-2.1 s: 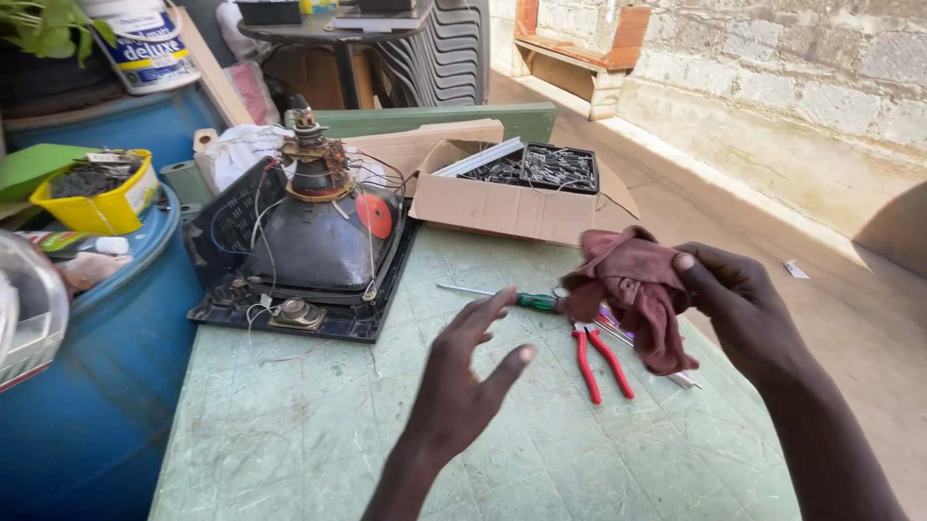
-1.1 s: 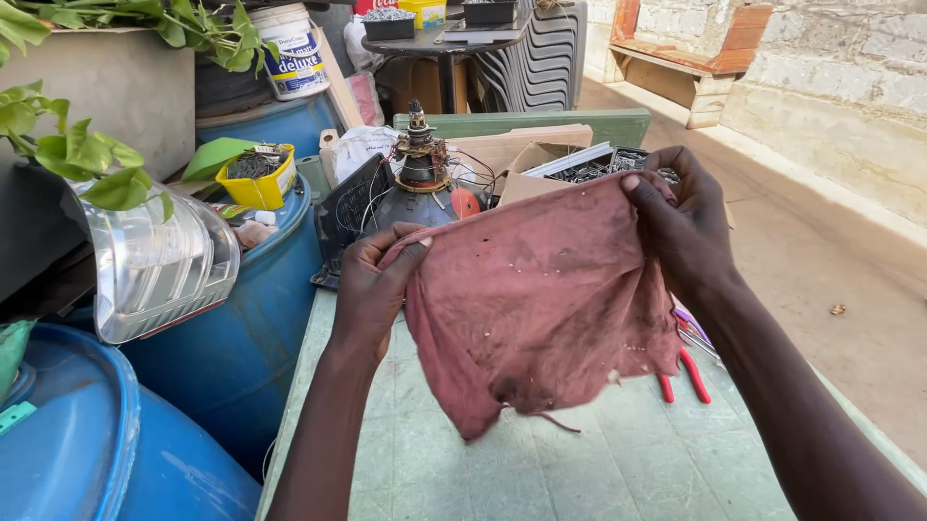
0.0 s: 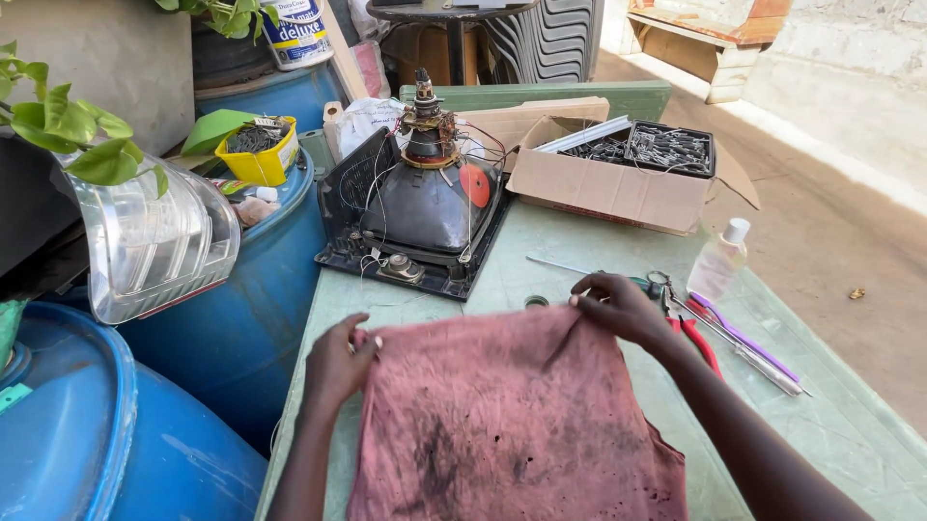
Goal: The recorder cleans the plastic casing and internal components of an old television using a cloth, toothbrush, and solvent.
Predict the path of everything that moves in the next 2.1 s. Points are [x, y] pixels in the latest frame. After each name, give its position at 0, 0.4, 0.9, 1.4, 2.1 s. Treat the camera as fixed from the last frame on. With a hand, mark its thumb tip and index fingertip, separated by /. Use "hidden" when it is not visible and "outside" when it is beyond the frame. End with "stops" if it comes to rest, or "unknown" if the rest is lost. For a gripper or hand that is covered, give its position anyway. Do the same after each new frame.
stained maroon cloth: [507, 420] [514, 413] [484, 375] stops
opened CRT television with black casing: [423, 210] [423, 210] [423, 210] [415, 207] [409, 194]
left hand: [373, 339]/[360, 314] [422, 372]/[398, 327] [413, 279]/[413, 291] [422, 274]/[424, 288] [411, 251]/[412, 260]
right hand: [575, 300]/[578, 292] [547, 350]/[543, 302] [501, 260]/[504, 240] [481, 257]/[486, 253] [499, 217]/[463, 227]

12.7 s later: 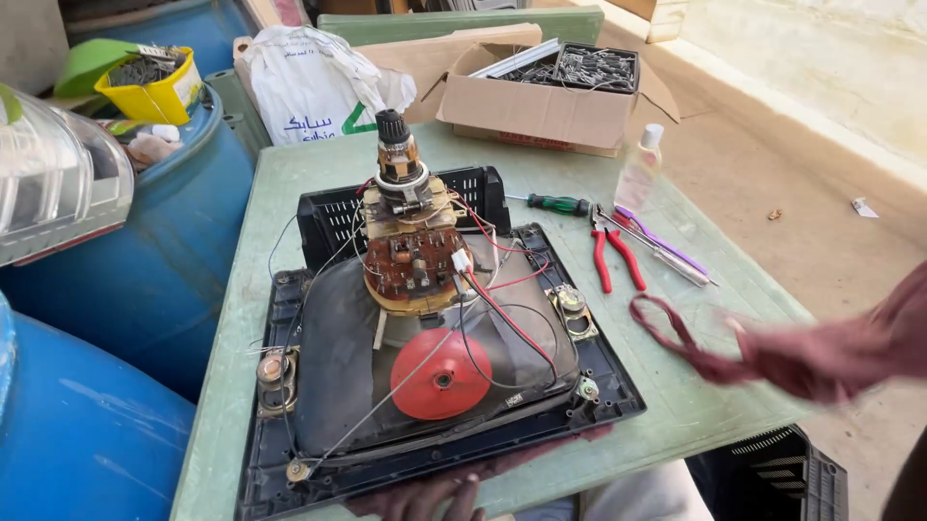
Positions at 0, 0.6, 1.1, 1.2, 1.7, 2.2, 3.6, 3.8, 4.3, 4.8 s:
opened CRT television with black casing: [427, 347] [415, 350] [417, 330] [413, 324] [405, 287] stops
long pink rag: [811, 355] [682, 467] [649, 493] [647, 489] [631, 456] [628, 446] [474, 422] [559, 374] [520, 385] [533, 394]
small metal ring clamp: hidden hidden hidden hidden hidden hidden [402, 371] [389, 390] [482, 433] [493, 429]
left hand: [478, 511]/[469, 481] [422, 482]/[418, 461] [428, 474]/[417, 440] [426, 466]/[415, 436] [417, 410]/[404, 387] [416, 408]/[404, 380] [410, 406]/[402, 382] [408, 413]/[398, 399] [482, 450]/[479, 432] [490, 461]/[492, 442]
right hand: [846, 218]/[827, 220] [598, 457]/[592, 386] [589, 427]/[585, 387] [582, 417]/[583, 376] [555, 369]/[558, 338] [571, 349]/[557, 301] [492, 451]/[474, 408] [579, 390]/[551, 388] [525, 388]/[525, 381] [551, 393]/[534, 367]

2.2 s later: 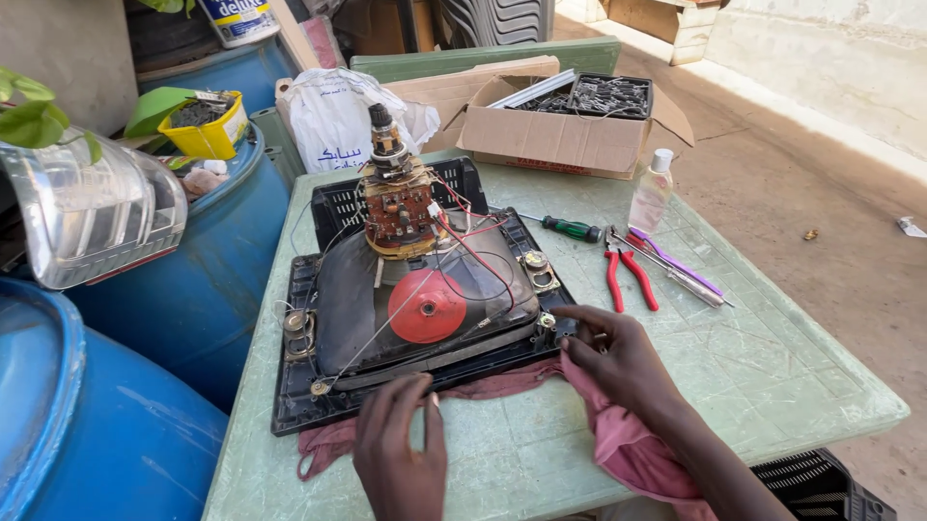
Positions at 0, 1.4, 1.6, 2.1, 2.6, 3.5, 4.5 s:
long pink rag: [634, 446] [489, 429] [567, 383] [525, 384] [537, 391] [516, 427] [545, 437]
small metal ring clamp: hidden [417, 362] [407, 380] [488, 421] [499, 418] [483, 419] [505, 422]
left hand: [432, 401]/[421, 377] [424, 392]/[416, 372] [423, 399]/[414, 387] [489, 436]/[486, 419] [497, 447]/[497, 429] [480, 424]/[475, 400] [505, 431]/[503, 420]
right hand: [570, 351]/[556, 309] [502, 445]/[486, 408] [580, 388]/[556, 389] [520, 376]/[522, 371] [543, 379]/[528, 358] [498, 432]/[488, 413] [519, 435]/[525, 431]

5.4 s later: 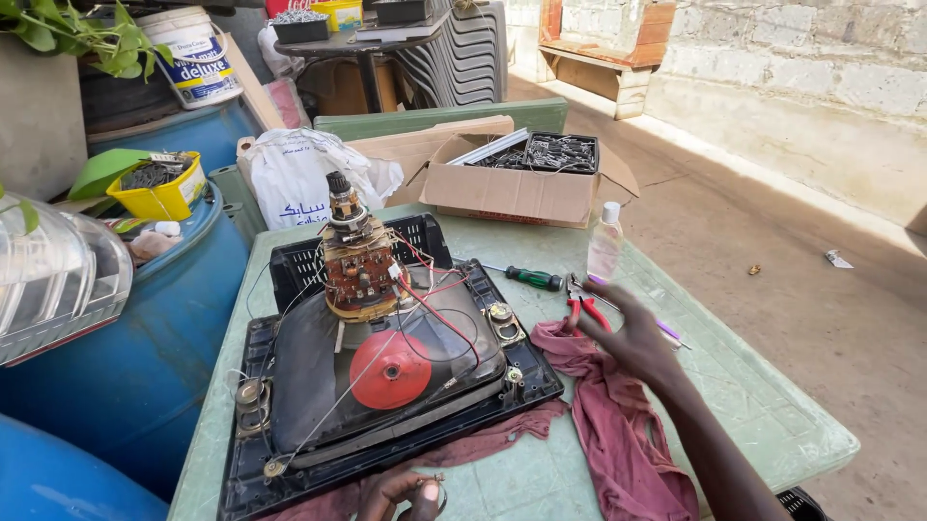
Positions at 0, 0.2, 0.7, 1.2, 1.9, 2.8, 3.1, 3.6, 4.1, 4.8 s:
small metal ring clamp: [429, 492] [415, 483] [424, 500] [427, 482] [446, 469] [445, 459] stops
clear solvent bottle with white cap: [604, 243] [604, 243] [648, 272] [567, 486] [555, 453] [554, 440] stops
left hand: [431, 483]/[426, 479] [414, 480]/[415, 476] [437, 492]/[452, 482] [431, 475]/[456, 465] [464, 467]/[471, 448] [464, 457]/[469, 446] [463, 455]/[468, 443] [461, 452]/[466, 440] [462, 452]/[467, 436] [451, 451]/[468, 435]
right hand: [575, 323]/[587, 283] [606, 246]/[641, 219] [643, 277]/[645, 192] [520, 482]/[495, 399] [499, 467]/[440, 421] [506, 463]/[446, 410] [504, 467]/[443, 416] [498, 472]/[432, 418] [505, 472]/[437, 422] [507, 458]/[441, 403]

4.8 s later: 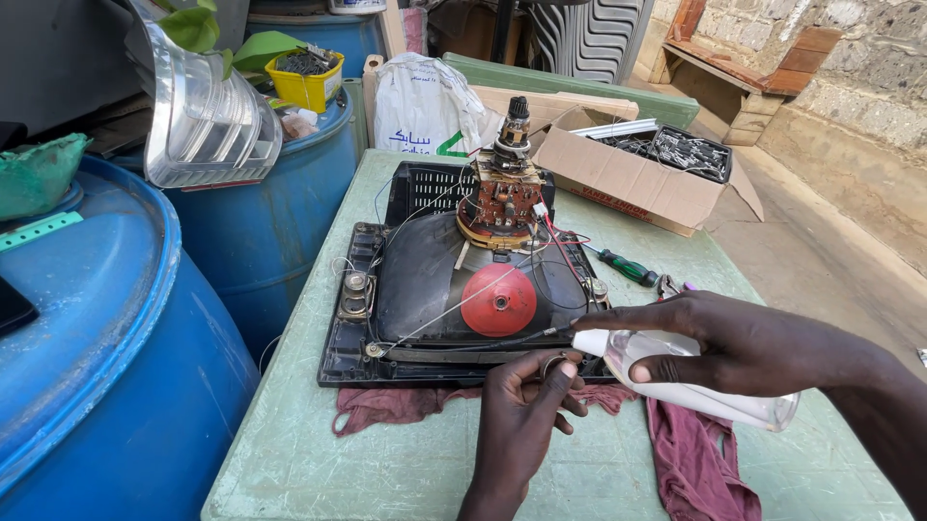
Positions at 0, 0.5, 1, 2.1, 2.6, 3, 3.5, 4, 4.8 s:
small metal ring clamp: [555, 368] [551, 373] [542, 372] [542, 374] [541, 373] [540, 374] [541, 374] [542, 368] [508, 374]
clear solvent bottle with white cap: [688, 378] [672, 381] [658, 378] [653, 375] [654, 374] [650, 380] [641, 377] [657, 376] [679, 218]
left hand: [571, 365]/[582, 360] [540, 349]/[574, 362] [540, 355]/[557, 351] [539, 356]/[555, 346] [540, 355]/[558, 347] [540, 355]/[559, 350] [549, 362]/[560, 344] [556, 366]/[561, 348] [530, 376]/[533, 372]
right hand: [639, 382]/[581, 320] [621, 390]/[567, 328] [606, 385]/[551, 328] [600, 390]/[540, 335] [606, 385]/[543, 329] [607, 392]/[537, 342] [589, 387]/[540, 339] [604, 381]/[551, 323] [675, 208]/[690, 194]

